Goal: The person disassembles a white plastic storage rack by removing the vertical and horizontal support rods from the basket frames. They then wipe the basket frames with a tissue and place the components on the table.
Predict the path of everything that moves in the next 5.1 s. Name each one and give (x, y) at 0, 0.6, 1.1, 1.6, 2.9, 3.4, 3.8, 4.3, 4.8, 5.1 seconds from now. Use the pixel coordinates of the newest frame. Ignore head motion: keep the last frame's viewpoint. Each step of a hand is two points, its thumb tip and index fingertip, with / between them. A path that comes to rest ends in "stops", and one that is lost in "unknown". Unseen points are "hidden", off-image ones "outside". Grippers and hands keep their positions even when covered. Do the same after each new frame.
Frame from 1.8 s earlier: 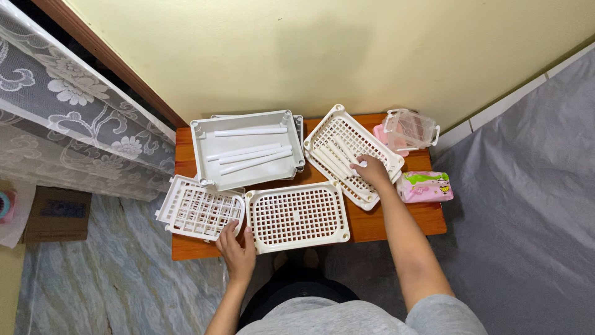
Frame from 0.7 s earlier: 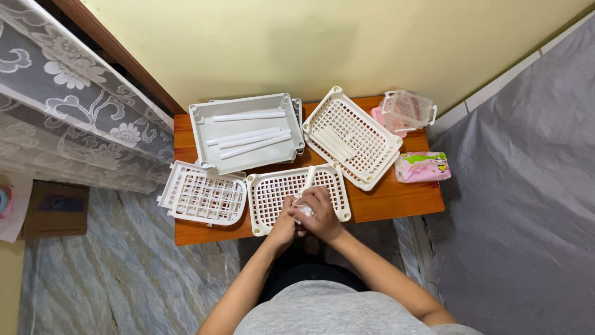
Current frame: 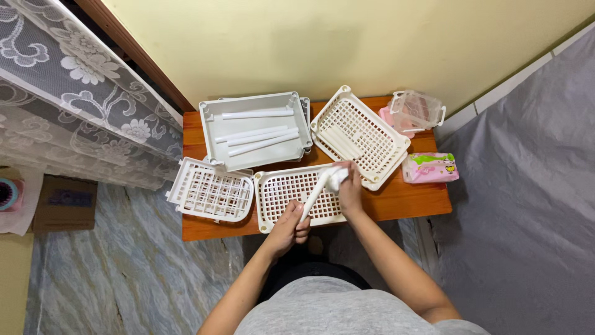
crumpled white tissue: (337, 177) (340, 223) (349, 207) (362, 171) hidden hidden (375, 158) (368, 182) (359, 212) (326, 223)
cream plastic support rod: (313, 196) (321, 199) (343, 188) (361, 159) (346, 162) stops
cream plastic support rod: (345, 141) (345, 141) (345, 141) (345, 141) (345, 141) (345, 141) (345, 141) (345, 143) (339, 161) (292, 183)
left hand: (300, 205)/(300, 214) (308, 211)/(312, 214) (328, 204)/(327, 196) (273, 206)/(269, 200) (259, 210)/(255, 200) (260, 210)/(255, 201) (261, 211)/(257, 201) (260, 209)/(249, 200) (282, 203)/(284, 198) (300, 203)/(306, 201)
right hand: (341, 166)/(335, 166) (328, 219)/(325, 213) (339, 192)/(336, 191) (354, 164)/(356, 161) (344, 169)/(345, 163) (343, 170)/(345, 165) (361, 159)/(365, 154) (359, 160)/(364, 157) (352, 192)/(346, 190) (319, 201)/(315, 205)

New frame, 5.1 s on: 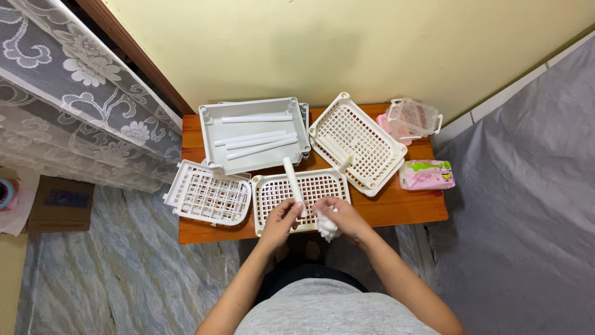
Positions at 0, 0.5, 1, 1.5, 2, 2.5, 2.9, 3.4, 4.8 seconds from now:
crumpled white tissue: (326, 225) (293, 209) (297, 177) (300, 176) (304, 180) (296, 184) (286, 204) (290, 200) (372, 218)
cream plastic support rod: (294, 184) (302, 187) (302, 201) (301, 202) (301, 204) (304, 196) (304, 187) (307, 189) (368, 212)
left hand: (300, 205)/(306, 203) (289, 209)/(297, 217) (296, 216)/(300, 211) (300, 219)/(299, 213) (289, 212)/(300, 217) (293, 212)/(296, 216) (290, 209)/(300, 217) (289, 212)/(300, 219) (266, 223)/(262, 218)
right hand: (320, 203)/(316, 207) (294, 208)/(288, 196) (303, 194)/(300, 183) (307, 192)/(304, 180) (307, 195)/(304, 181) (306, 199)/(299, 186) (300, 218)/(293, 206) (300, 215)/(294, 203) (357, 213)/(359, 213)

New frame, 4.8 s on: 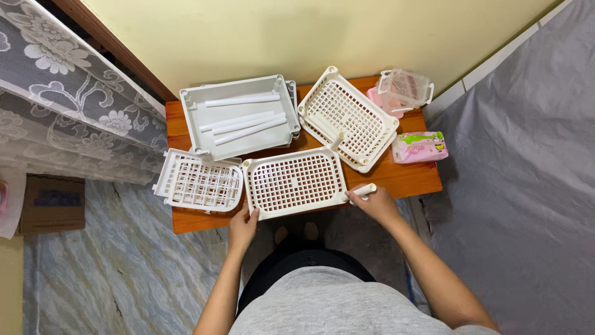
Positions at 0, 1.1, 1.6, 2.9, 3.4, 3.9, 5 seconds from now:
crumpled white tissue: (364, 197) hidden hidden (370, 185) (371, 160) (373, 137) (315, 174)
cream plastic support rod: (360, 192) (350, 200) (350, 200) (354, 202) (354, 202) (354, 202) hidden
cream plastic support rod: (328, 127) (328, 127) (328, 127) (328, 127) (328, 127) (346, 121) (237, 184)
left hand: (257, 210)/(253, 205) (256, 211)/(256, 209) (255, 211)/(256, 209) (257, 213)/(256, 210) (255, 212)/(248, 204) (234, 208)/(231, 204) (265, 199)/(270, 196)
right hand: (349, 194)/(351, 193) (346, 210)/(347, 200) (342, 204)/(347, 200) (358, 193)/(367, 184) (344, 141)/(347, 136) (359, 137)/(363, 134) (316, 153)/(311, 163)

